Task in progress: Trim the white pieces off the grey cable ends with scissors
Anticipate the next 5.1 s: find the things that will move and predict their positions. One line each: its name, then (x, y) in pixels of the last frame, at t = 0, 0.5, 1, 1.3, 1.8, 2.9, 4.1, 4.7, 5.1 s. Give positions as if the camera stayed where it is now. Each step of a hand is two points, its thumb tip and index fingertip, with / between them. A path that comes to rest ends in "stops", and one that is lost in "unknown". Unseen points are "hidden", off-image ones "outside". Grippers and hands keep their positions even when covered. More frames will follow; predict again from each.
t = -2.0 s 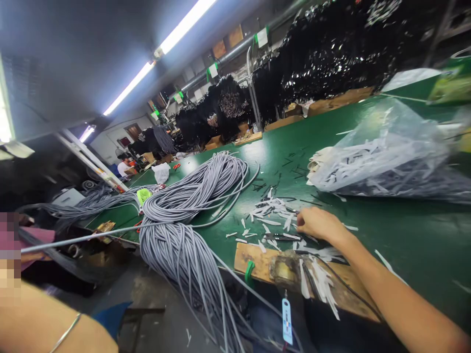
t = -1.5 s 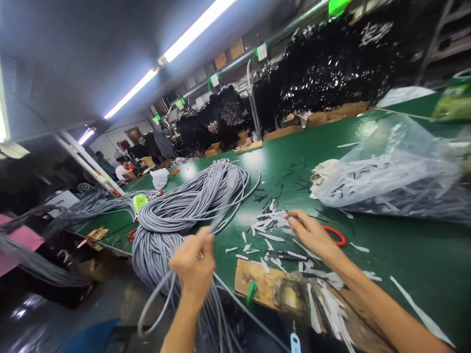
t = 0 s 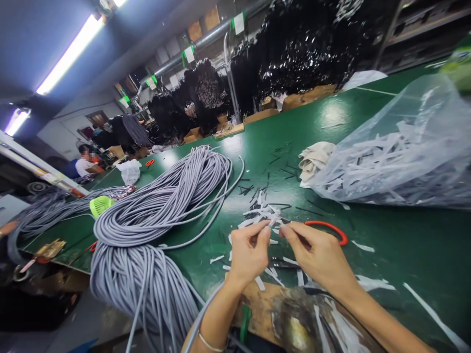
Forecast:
grey cable: (212, 298) (211, 296) (211, 296) (215, 290) (209, 287) (213, 293) (216, 280) (218, 285) (215, 280)
left hand: (270, 227)/(278, 223) (275, 229)/(286, 232) (266, 223)/(274, 222) (269, 229)/(276, 225) (262, 224)/(270, 224) (275, 222)/(277, 237) (261, 227)/(267, 223) (267, 230)/(272, 228) (261, 228)/(267, 228)
right hand: (281, 224)/(281, 241) (280, 224)/(285, 246) (288, 226)/(279, 233) (286, 227)/(278, 232) (271, 254)/(266, 262) (289, 221)/(286, 232) (273, 233)/(285, 230) (286, 224)/(285, 233) (279, 231)/(274, 239)

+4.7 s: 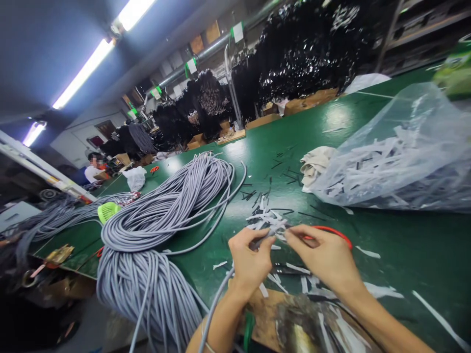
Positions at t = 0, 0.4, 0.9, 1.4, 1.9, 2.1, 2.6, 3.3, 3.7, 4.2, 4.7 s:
grey cable: (219, 290) (217, 285) (218, 284) (215, 292) (212, 302) (216, 288) (217, 296) (216, 294) (216, 301) (216, 292) (198, 309)
left hand: (268, 235)/(272, 233) (261, 233)/(268, 233) (265, 235)/(273, 237) (280, 244)/(281, 242) (282, 237)/(277, 240) (268, 236)/(270, 237) (284, 240)/(279, 243) (282, 243)/(270, 225) (278, 233)/(279, 233) (278, 238)/(273, 233) (270, 230)/(277, 223)
right hand: (286, 229)/(285, 238) (278, 236)/(275, 244) (291, 227)/(289, 229) (275, 235)/(279, 236) (280, 238)/(285, 246) (281, 228)/(292, 221) (286, 226)/(281, 212) (274, 234)/(275, 231) (280, 235)/(282, 246) (280, 232)/(268, 235) (275, 245)/(271, 256)

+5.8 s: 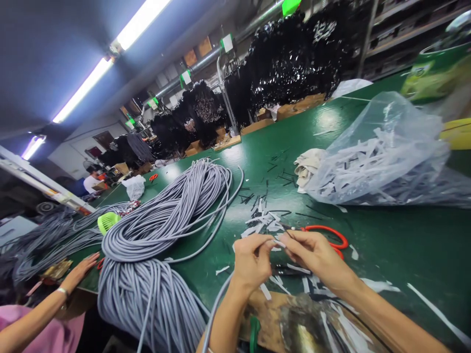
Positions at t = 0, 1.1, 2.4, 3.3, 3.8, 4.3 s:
red-handled scissors: (321, 234) (321, 234) (321, 234) (321, 234) (307, 240) (292, 245)
grey cable: (219, 296) (212, 304) (216, 293) (211, 314) (203, 315) (205, 308)
left hand: (271, 236)/(283, 246) (278, 241)/(285, 261) (283, 253)/(290, 255) (266, 227)/(271, 237) (260, 229)/(256, 221) (250, 233)/(247, 247)
right hand: (277, 232)/(292, 255) (278, 234)/(283, 243) (274, 236)/(296, 254) (271, 239)/(283, 256) (311, 239)/(305, 237) (273, 237)/(282, 241)

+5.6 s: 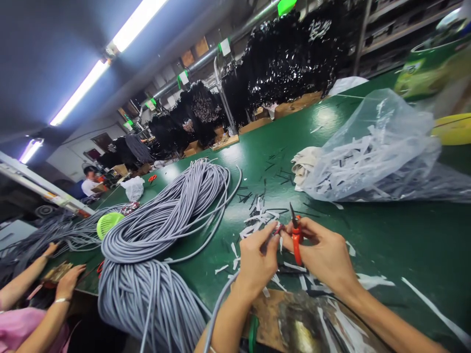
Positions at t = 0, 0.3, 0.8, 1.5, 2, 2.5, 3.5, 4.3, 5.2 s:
red-handled scissors: (296, 237) (298, 237) (298, 233) (286, 252) (291, 239) (296, 236) (304, 245) hidden (308, 245)
grey cable: (222, 292) (217, 306) (213, 307) (218, 292) (213, 301) outside hidden hidden hidden
grey cable: hidden hidden hidden hidden hidden hidden (206, 213) (207, 213) (199, 269)
left hand: (278, 236)/(280, 223) (271, 227)/(273, 229) (269, 233)/(264, 235) (257, 232)/(251, 228) (272, 235)/(270, 238) (232, 331)/(235, 326) (188, 229)/(192, 243) (185, 236)/(184, 233) (169, 310)/(173, 308)
right hand: (279, 229)/(284, 232) (272, 233)/(288, 236) (274, 230)/(288, 236) (276, 242)/(285, 255) (267, 236)/(280, 239) (294, 230)/(300, 240) (299, 230)/(301, 240) unknown

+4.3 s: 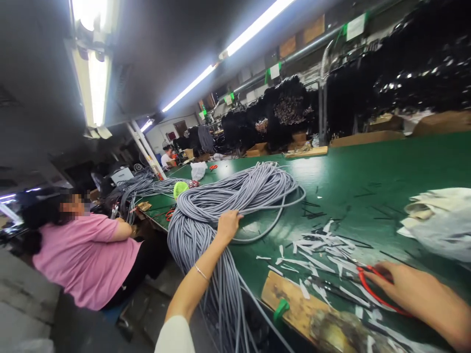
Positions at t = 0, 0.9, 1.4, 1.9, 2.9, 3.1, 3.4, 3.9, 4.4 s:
grey cable: (266, 207) (246, 243) (267, 223) (273, 303) (260, 246) (258, 244) (255, 245) (255, 244) (245, 251)
thin black sleeve: hidden hidden hidden (367, 246) outside (451, 267) hidden hidden hidden
left hand: (240, 216)/(239, 214) (217, 255)/(219, 256) (248, 226)/(250, 229) (227, 288)/(230, 289) (352, 242)/(370, 246) (356, 243)/(371, 247) (339, 235)/(347, 233) (347, 242)/(357, 244) (330, 236)/(340, 241)

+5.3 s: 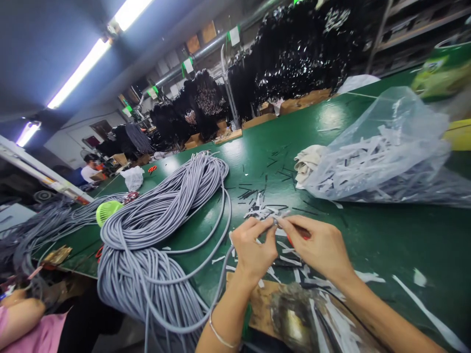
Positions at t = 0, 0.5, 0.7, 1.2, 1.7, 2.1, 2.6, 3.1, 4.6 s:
thin black sleeve: hidden hidden (296, 228) (317, 223) (314, 222) (315, 220) (305, 222) (296, 223) hidden
left hand: (270, 223)/(278, 221) (264, 221)/(272, 216) (271, 222)/(277, 220) (282, 221)/(275, 244) (285, 220)/(281, 229) (285, 224)/(284, 239) (284, 219)/(280, 233) (275, 218)/(267, 207) (267, 220)/(274, 215)
right hand: (281, 218)/(278, 227) (273, 222)/(273, 221) (280, 222)/(276, 223) (281, 222)/(272, 202) (279, 218)/(279, 217) (282, 220)/(284, 228) (280, 221)/(287, 227) (269, 221)/(274, 226) (279, 220)/(278, 237)

